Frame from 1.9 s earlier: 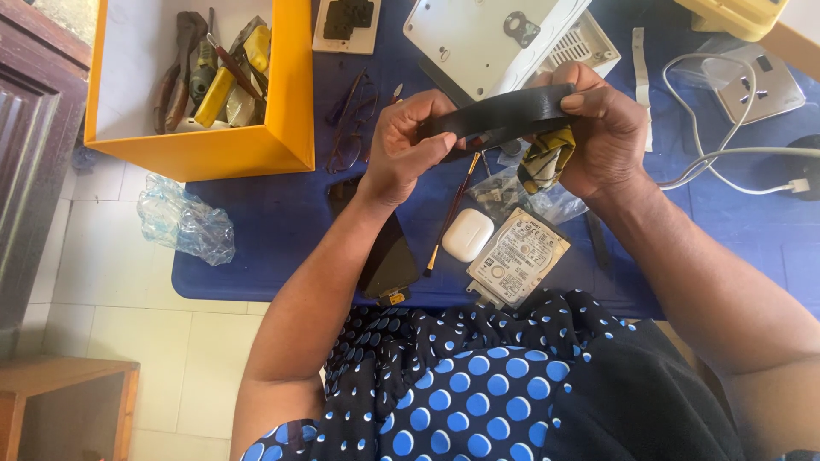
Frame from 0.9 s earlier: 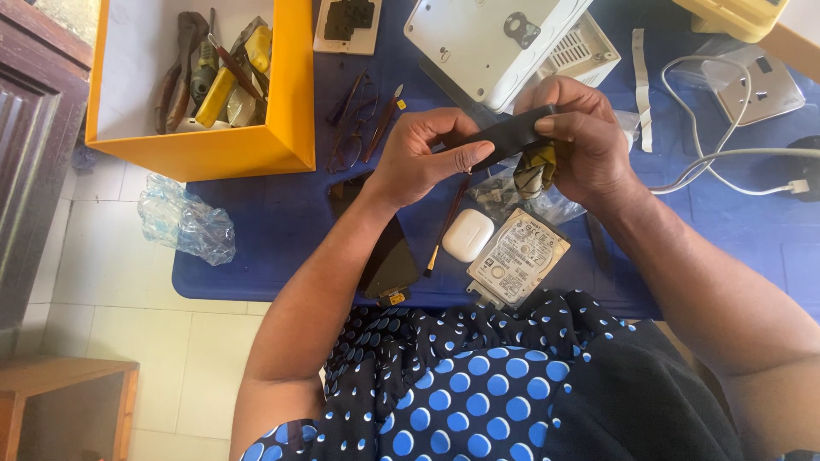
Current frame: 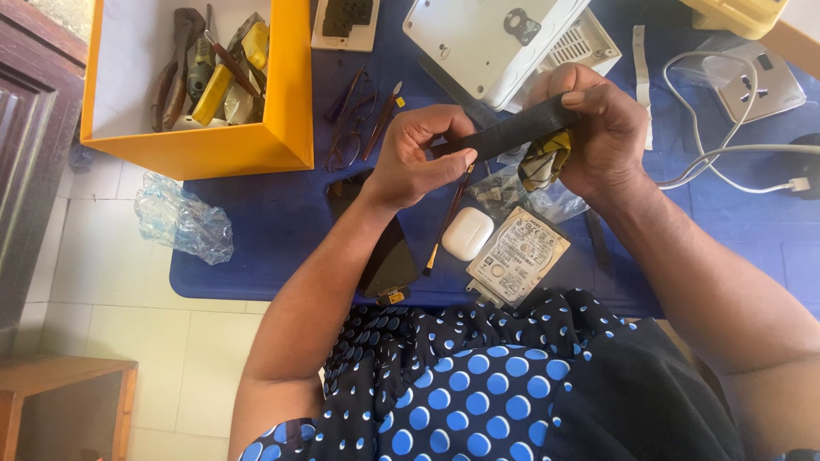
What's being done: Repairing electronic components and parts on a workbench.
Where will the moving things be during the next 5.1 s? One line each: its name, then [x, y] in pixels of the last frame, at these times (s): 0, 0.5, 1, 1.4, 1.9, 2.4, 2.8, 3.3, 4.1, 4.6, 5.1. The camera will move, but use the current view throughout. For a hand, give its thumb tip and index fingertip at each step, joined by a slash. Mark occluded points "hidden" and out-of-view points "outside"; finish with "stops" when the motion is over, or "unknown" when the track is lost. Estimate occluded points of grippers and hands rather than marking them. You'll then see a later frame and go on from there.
black strap loop: [510, 131] [513, 127] [514, 127] [513, 127] [512, 125] [503, 120] [508, 121] [507, 125] [484, 104] [488, 109] [497, 105]
yellow patterned cloth: [545, 160] [552, 152] [556, 147] [555, 147] [552, 150] [546, 153] [549, 154] [549, 156] [539, 168] [537, 177] [536, 177]
left hand: [469, 161]/[461, 163] [465, 161]/[450, 162] [448, 165]/[447, 159] [454, 164]/[450, 161] [466, 154]/[446, 159] [471, 135]/[434, 156] [468, 137]/[432, 157] [459, 146]/[427, 158] [429, 105]/[425, 119] [453, 98]/[445, 74] [501, 147]/[487, 141]
right hand: [571, 97]/[575, 113] [588, 81]/[595, 111] [603, 69]/[581, 84] [601, 65]/[582, 79] [596, 70]/[587, 92] [558, 99]/[570, 99] [575, 73]/[576, 92] [589, 79]/[579, 106] [564, 108]/[545, 121] [528, 134]/[527, 116] [521, 128]/[525, 119]

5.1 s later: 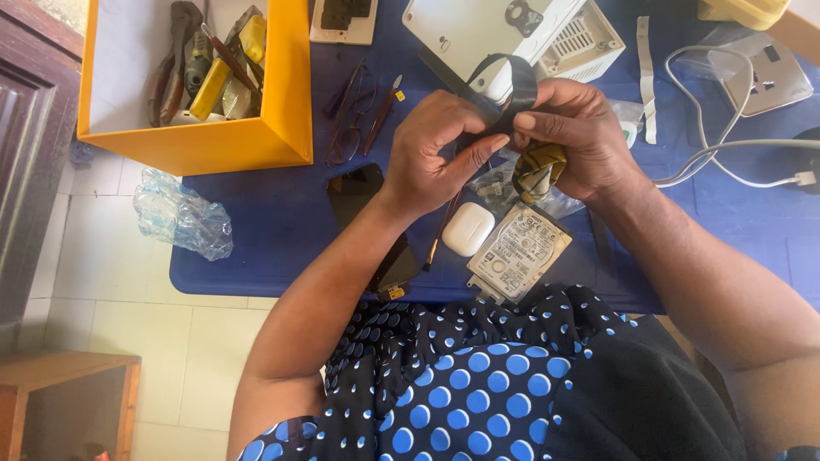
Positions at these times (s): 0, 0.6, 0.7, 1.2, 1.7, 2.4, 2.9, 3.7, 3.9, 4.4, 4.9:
black strap loop: [500, 97] [516, 85] [520, 82] [518, 74] [443, 88] [241, 39] [186, 58] [252, 71] stops
yellow patterned cloth: [539, 172] [557, 149] [561, 145] [567, 146] [537, 173] [422, 148] [331, 149] [529, 157] [559, 153] hidden hidden
flat dark sanding file: [448, 77] [448, 77] [448, 77] [448, 77] [448, 77] [448, 77] [448, 77] [448, 77] [460, 86] [480, 102] [477, 123]
left hand: [504, 142]/[490, 135] [495, 135]/[479, 135] [496, 135]/[480, 137] [474, 116]/[466, 115] [401, 71]/[393, 47] [213, 28]/outside [197, 71]/[177, 31] [272, 48]/[260, 26] [474, 101]/[474, 102] [461, 113]/[456, 108] [456, 93]/[439, 101]
right hand: [524, 122]/[528, 112] [560, 81]/[565, 90] [566, 76]/[571, 83] [583, 74]/[585, 77] [520, 124]/[517, 117] [360, 91]/[364, 85] [244, 103]/[231, 66] [482, 113]/[478, 106] [512, 118]/[518, 115] [504, 154]/[510, 122] [512, 132]/[512, 122]

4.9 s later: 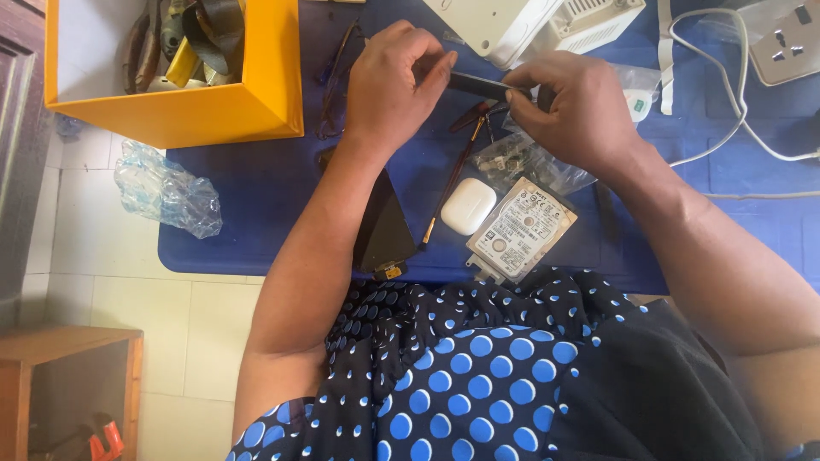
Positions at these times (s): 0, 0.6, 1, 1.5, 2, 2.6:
yellow patterned cloth: hidden [564, 119] [550, 134] stops
flat dark sanding file: [471, 83] [504, 70] [517, 72] [518, 77] [515, 80] [512, 85]
left hand: [452, 53]/[434, 62] [502, 95]/[482, 76] [513, 107]/[494, 92] [518, 114]/[501, 98] [510, 106]/[510, 85] [510, 109]/[512, 92]
right hand: [513, 96]/[514, 86] [549, 51]/[544, 52] [520, 89]/[524, 55] [527, 80]/[529, 56] [532, 76]/[531, 59] [527, 91]/[525, 60]

